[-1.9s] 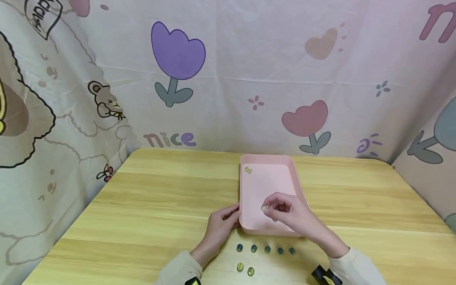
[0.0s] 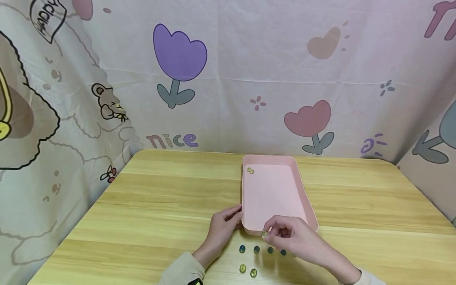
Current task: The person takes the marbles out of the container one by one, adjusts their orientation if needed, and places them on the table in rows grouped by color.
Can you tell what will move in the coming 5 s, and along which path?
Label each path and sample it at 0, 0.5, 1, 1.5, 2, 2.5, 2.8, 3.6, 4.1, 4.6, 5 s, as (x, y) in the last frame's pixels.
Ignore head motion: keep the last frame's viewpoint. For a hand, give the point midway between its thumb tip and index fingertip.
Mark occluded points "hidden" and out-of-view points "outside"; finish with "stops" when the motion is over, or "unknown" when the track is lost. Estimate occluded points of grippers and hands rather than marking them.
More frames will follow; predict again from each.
yellow glass marble: (265, 234) (266, 235) (266, 236) (270, 240) (273, 252) (272, 267) (270, 273) (267, 274) stops
right hand: (262, 240) (262, 241) (261, 243) (268, 246) (270, 258) (267, 276) (267, 282) (262, 282) (261, 282) (262, 281) (266, 281)

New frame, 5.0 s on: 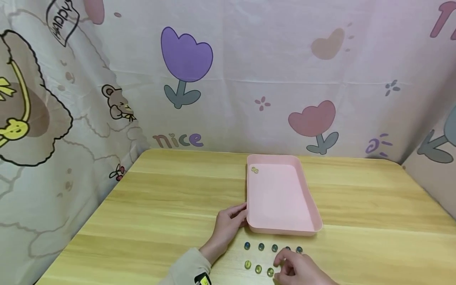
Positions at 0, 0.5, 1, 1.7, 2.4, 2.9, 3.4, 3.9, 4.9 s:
right hand: (270, 277) (280, 266) (284, 226) (283, 206) (283, 192) (280, 174) (268, 163) (262, 160) (251, 167)

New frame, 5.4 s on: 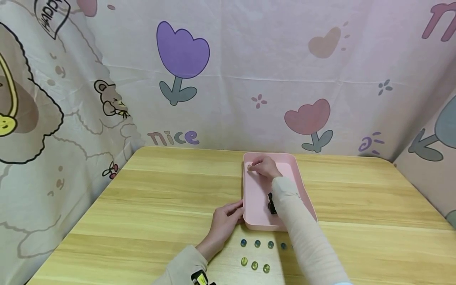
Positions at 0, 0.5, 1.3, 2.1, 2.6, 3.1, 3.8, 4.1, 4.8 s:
yellow glass marble: (250, 169) (251, 170) (251, 163) (261, 147) (264, 149) (270, 161) (271, 171) (270, 179) (278, 204)
right hand: (247, 169) (247, 170) (247, 164) (257, 147) (260, 151) (267, 164) (268, 176) (267, 183) (274, 208)

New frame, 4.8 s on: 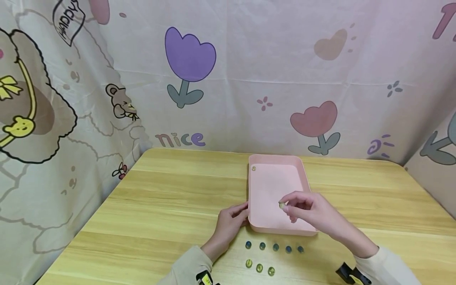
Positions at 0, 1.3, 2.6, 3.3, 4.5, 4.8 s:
yellow glass marble: (282, 205) (285, 244) (283, 268) stops
right hand: (279, 209) (284, 250) (281, 276) stops

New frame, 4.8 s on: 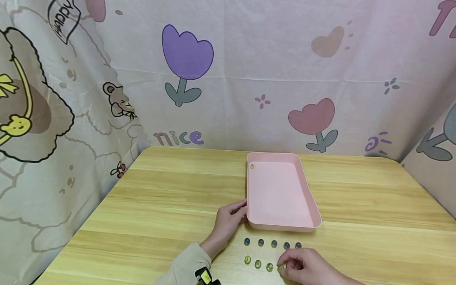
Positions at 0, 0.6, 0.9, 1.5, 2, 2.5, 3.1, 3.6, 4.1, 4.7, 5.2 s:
right hand: (277, 275) (280, 274) (281, 273) (280, 274) (282, 273) (288, 244) (290, 213) (292, 188) (282, 175) (267, 159) (257, 155)

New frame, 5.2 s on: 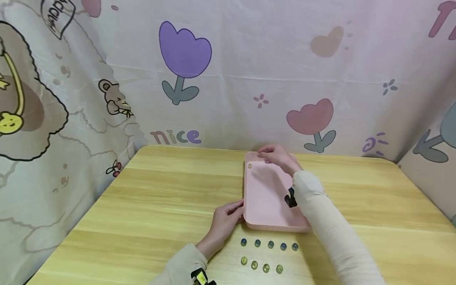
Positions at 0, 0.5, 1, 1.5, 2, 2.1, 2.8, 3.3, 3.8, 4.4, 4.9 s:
yellow glass marble: (249, 166) (249, 166) (249, 166) (249, 166) (249, 167) (249, 167) (250, 168) (250, 165) (255, 153) (268, 162) (271, 172)
right hand: (255, 155) (251, 159) (248, 164) (246, 167) (246, 168) (246, 169) (246, 169) (247, 167) (251, 155) (265, 165) (267, 176)

